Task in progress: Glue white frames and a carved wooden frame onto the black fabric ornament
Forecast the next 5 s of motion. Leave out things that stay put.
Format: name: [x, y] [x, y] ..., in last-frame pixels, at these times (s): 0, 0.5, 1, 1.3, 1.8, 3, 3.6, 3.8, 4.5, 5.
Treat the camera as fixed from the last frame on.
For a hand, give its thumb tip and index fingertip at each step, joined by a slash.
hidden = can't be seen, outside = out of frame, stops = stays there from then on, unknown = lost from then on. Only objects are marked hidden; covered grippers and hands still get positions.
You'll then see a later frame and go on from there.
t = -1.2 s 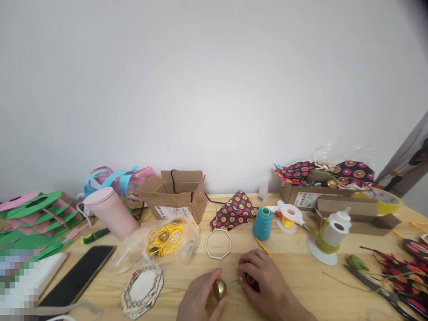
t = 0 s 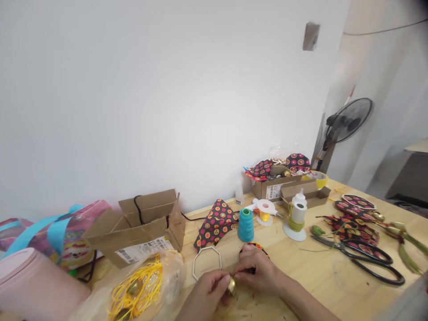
small brass bell: [231, 284] [232, 280] [234, 277] [231, 280] [238, 281] [239, 288] [235, 296] stops
black patterned fabric ornament: [253, 255] [254, 257] [252, 258] [252, 266] [252, 264] [252, 274] [249, 279] [244, 277] [248, 275] [248, 280]
left hand: [231, 275]/[235, 288] [236, 283]/[237, 272] [234, 281]/[233, 267] [228, 277]/[229, 273] unknown
right hand: [234, 275]/[231, 279] [237, 271]/[233, 276] [237, 277]/[234, 280] [239, 302]/[229, 281] [245, 301]/[231, 283] [241, 307]/[231, 286] [240, 293]/[236, 292] [237, 287]/[235, 290] [239, 284]/[238, 289] [237, 283]/[235, 289]

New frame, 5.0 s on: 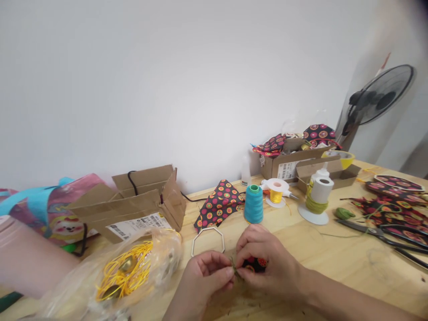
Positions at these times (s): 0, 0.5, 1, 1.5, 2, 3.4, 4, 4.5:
left hand: [238, 267]/[230, 266] [242, 268]/[232, 267] [240, 269]/[233, 265] [242, 273]/[234, 266] [236, 272]/[236, 273] [235, 271]/[236, 276] [235, 272]/[237, 277] [235, 271]/[233, 270]

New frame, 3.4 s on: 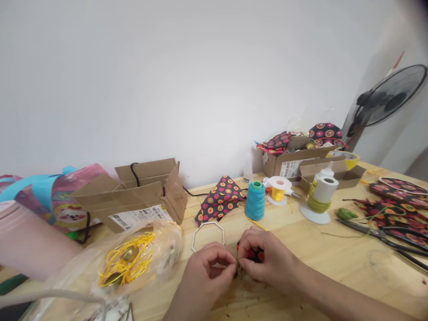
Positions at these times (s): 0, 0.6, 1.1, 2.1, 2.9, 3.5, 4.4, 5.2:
small brass bell: [239, 272] [240, 273] [238, 270] [232, 266] [231, 267] [232, 274] [233, 270] [236, 278]
left hand: [234, 265]/[236, 269] [235, 266]/[237, 270] [235, 265]/[233, 263] [229, 251]/[224, 249] [234, 261]/[227, 248] [237, 272]/[232, 251] [231, 259]/[227, 243] [229, 256]/[224, 240]
right hand: [245, 260]/[243, 267] [246, 263]/[243, 269] [241, 261]/[240, 261] [238, 280]/[240, 275] [237, 254]/[237, 264] [237, 253]/[238, 262] [229, 281]/[224, 266] [238, 271]/[235, 270]

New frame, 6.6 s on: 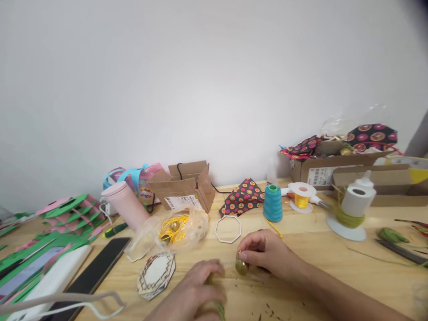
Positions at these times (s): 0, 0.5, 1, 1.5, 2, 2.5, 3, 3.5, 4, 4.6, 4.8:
small brass bell: [241, 266] [245, 251] [248, 242] stops
olive green tassel: [214, 301] [230, 256] [229, 251] hidden hidden hidden hidden hidden [228, 255] hidden hidden
left hand: [218, 319]/[229, 309] [234, 224]/[234, 223] [241, 230]/[242, 230] [246, 234]/[246, 232] [246, 234]/[243, 234] [243, 235]/[246, 238] [243, 237]/[247, 240] [244, 235]/[247, 240] [246, 234]/[246, 233] [242, 233]/[244, 229] [241, 234]/[244, 230]
right hand: [237, 255]/[238, 258] [242, 240]/[243, 240] [251, 230]/[251, 235] [250, 234]/[251, 237] [251, 234]/[252, 239] [249, 236]/[246, 234] [245, 237]/[247, 238] [246, 236]/[244, 238] [252, 238]/[249, 241] [247, 234]/[244, 239] [248, 232]/[243, 237]

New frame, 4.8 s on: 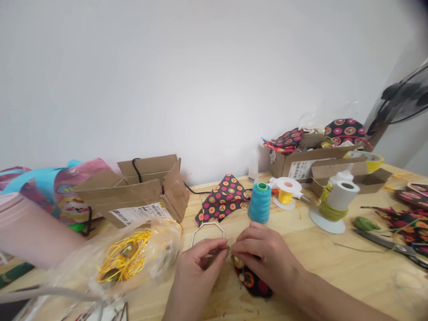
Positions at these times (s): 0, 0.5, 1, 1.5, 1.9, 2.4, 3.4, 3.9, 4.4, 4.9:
right hand: [235, 249]/[229, 256] [235, 246]/[230, 255] [234, 248]/[230, 257] [234, 248]/[230, 257] [235, 247]/[228, 256] [233, 252]/[224, 251] [235, 248]/[230, 253] [235, 246]/[230, 251] [240, 250]/[239, 255] [231, 245]/[237, 249]

